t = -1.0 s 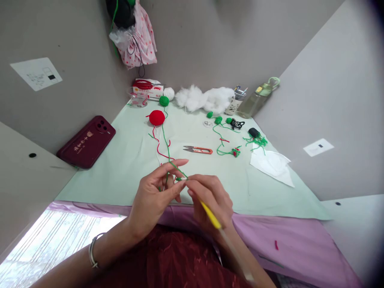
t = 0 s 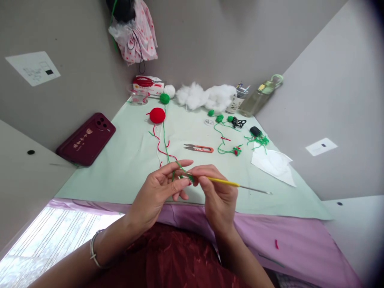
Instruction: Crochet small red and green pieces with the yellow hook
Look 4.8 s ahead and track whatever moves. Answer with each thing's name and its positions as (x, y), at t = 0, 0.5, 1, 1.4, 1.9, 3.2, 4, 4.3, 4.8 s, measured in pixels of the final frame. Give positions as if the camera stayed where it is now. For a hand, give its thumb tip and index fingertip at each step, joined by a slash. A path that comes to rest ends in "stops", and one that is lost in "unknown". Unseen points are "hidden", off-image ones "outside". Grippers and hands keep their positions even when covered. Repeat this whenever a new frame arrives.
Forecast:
yellow-handled crochet hook: (223, 182) (236, 184) (233, 180) (219, 194) (227, 170) (239, 185) (224, 184) (200, 209) (225, 175)
small red, white and green crochet piece: (189, 179) (183, 179) (186, 178) (187, 179) (189, 177) (184, 176) (189, 180) (180, 178) (189, 180)
right hand: (201, 174)/(193, 174) (209, 180)/(198, 178) (209, 175)/(198, 175) (199, 180)/(189, 176) (211, 169)/(199, 171) (213, 178)/(203, 178) (202, 175)/(192, 176) (192, 183)/(183, 177) (203, 171)/(194, 171)

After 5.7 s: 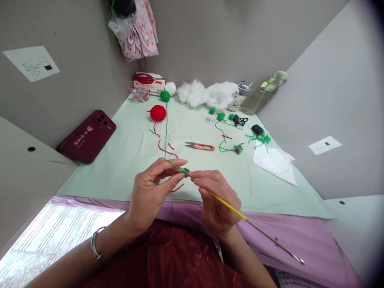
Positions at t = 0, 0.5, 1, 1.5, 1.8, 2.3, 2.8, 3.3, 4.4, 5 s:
yellow-handled crochet hook: (229, 206) (217, 190) (225, 192) (225, 169) (206, 201) (231, 183) (225, 172) (234, 172) (234, 181) (236, 183)
left hand: (187, 172)/(188, 163) (187, 168)/(189, 156) (192, 173)/(190, 153) (192, 178)/(194, 158) (190, 169)/(189, 153) (190, 167)/(191, 154) (192, 170)/(190, 153) (190, 165)/(189, 152) (189, 168)/(187, 161) (190, 170)/(189, 156)
right hand: (200, 188)/(189, 183) (195, 178)/(187, 173) (197, 179)/(190, 175) (210, 168)/(202, 171) (191, 179)/(183, 172) (200, 173)/(191, 168) (207, 166)/(197, 166) (204, 169)/(196, 166) (208, 173)/(200, 172) (208, 176)/(200, 175)

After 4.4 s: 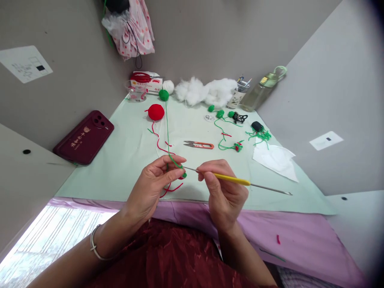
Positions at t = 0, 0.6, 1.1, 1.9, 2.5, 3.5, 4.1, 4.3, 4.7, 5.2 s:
yellow-handled crochet hook: (233, 179) (234, 182) (233, 182) (224, 175) (203, 199) (210, 193) (220, 170) (199, 199) (217, 170) (230, 158)
small red, white and green crochet piece: (182, 174) (182, 175) (182, 176) (186, 174) (185, 183) (184, 178) (185, 184) (181, 183) (182, 186) (184, 181)
left hand: (187, 168)/(185, 160) (188, 169)/(187, 155) (186, 171)/(185, 149) (191, 170)/(190, 152) (192, 167)/(190, 150) (192, 171)/(188, 149) (192, 169)/(192, 155) stops
right hand: (206, 172)/(198, 171) (206, 174)/(198, 174) (204, 177)/(197, 176) (199, 169)/(191, 167) (195, 173)/(187, 169) (197, 173)/(187, 170) (198, 167)/(190, 167) (191, 175)/(183, 169) (197, 165)/(190, 165) (213, 155)/(206, 156)

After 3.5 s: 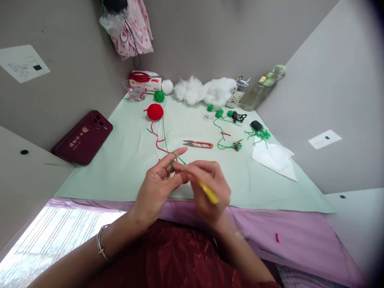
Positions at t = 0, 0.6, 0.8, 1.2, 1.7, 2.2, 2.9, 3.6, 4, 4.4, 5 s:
yellow-handled crochet hook: (209, 192) (219, 169) (198, 198) (216, 169) (229, 157) (228, 188) (219, 206) (224, 190) (223, 183) (224, 183) (226, 185)
small red, white and green crochet piece: (182, 178) (184, 183) (180, 182) (181, 186) (182, 181) (178, 172) (179, 174) (186, 168) (185, 172) (185, 172) (186, 175)
left hand: (191, 170)/(187, 149) (190, 168)/(191, 154) (190, 166)/(188, 151) (192, 171)/(191, 153) (190, 168)/(189, 153) (184, 160)/(181, 145) (184, 162)/(180, 148) (185, 166)/(183, 153) (187, 170)/(185, 156) (188, 171)/(186, 156) (190, 174)/(183, 147)
right hand: (195, 172)/(186, 169) (197, 167)/(189, 166) (190, 174)/(181, 169) (196, 164)/(189, 164) (212, 154)/(205, 155) (200, 181)/(193, 179) (194, 188)/(183, 182) (198, 177)/(195, 173) (200, 176)/(195, 174) (200, 176)/(196, 173) (200, 177)/(194, 177)

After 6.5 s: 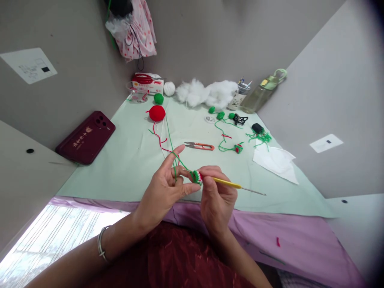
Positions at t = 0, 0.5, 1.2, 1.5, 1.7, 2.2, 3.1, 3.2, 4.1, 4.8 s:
yellow-handled crochet hook: (227, 183) (224, 175) (235, 169) (235, 170) (236, 181) (235, 181) (227, 178) (228, 175) (216, 179) (215, 182)
small red, white and green crochet piece: (197, 177) (197, 178) (196, 184) (197, 185) (200, 183) (191, 167) (196, 190) (193, 185) (194, 172) (192, 179)
left hand: (201, 187)/(184, 145) (202, 186)/(187, 149) (198, 187)/(202, 167) (197, 183)/(199, 179) (202, 184)/(196, 179) (200, 188)/(196, 193) (199, 187)/(193, 191) (199, 186)/(192, 188) (179, 168)/(175, 166) (194, 178)/(188, 180)
right hand: (204, 174)/(201, 174) (208, 172)/(202, 174) (224, 167)/(218, 175) (222, 169)/(216, 177) (213, 174)/(208, 175) (211, 172)/(207, 171) (204, 169)/(201, 167) (205, 166)/(202, 164) (197, 169)/(200, 168) (193, 169)/(197, 172)

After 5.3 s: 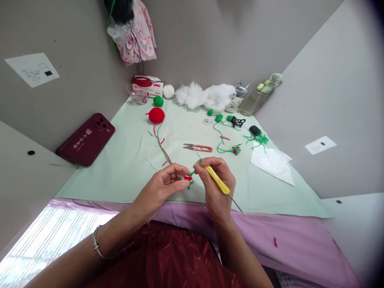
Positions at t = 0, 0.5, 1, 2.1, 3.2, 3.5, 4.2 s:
yellow-handled crochet hook: (217, 180) (211, 184) (220, 180) (194, 205) (148, 168) (147, 167) (159, 171)
small red, white and green crochet piece: (188, 180) (189, 178) (195, 180) (192, 179) (144, 155) (143, 154) (159, 155)
orange thread snips: (199, 147) (199, 147) (199, 147) (199, 147) (181, 162) (178, 165) hidden
left hand: (192, 179)/(189, 177) (189, 171)/(188, 175) (176, 159)/(176, 161) (189, 172)/(190, 176) (140, 150)/(137, 150) (140, 149)/(138, 150) (156, 149)/(154, 150)
right hand: (197, 166)/(201, 168) (189, 178)/(196, 172) (197, 175)/(204, 171) (178, 189)/(170, 172) (183, 159)/(171, 164) (172, 166)/(169, 164) (172, 165)/(168, 142)

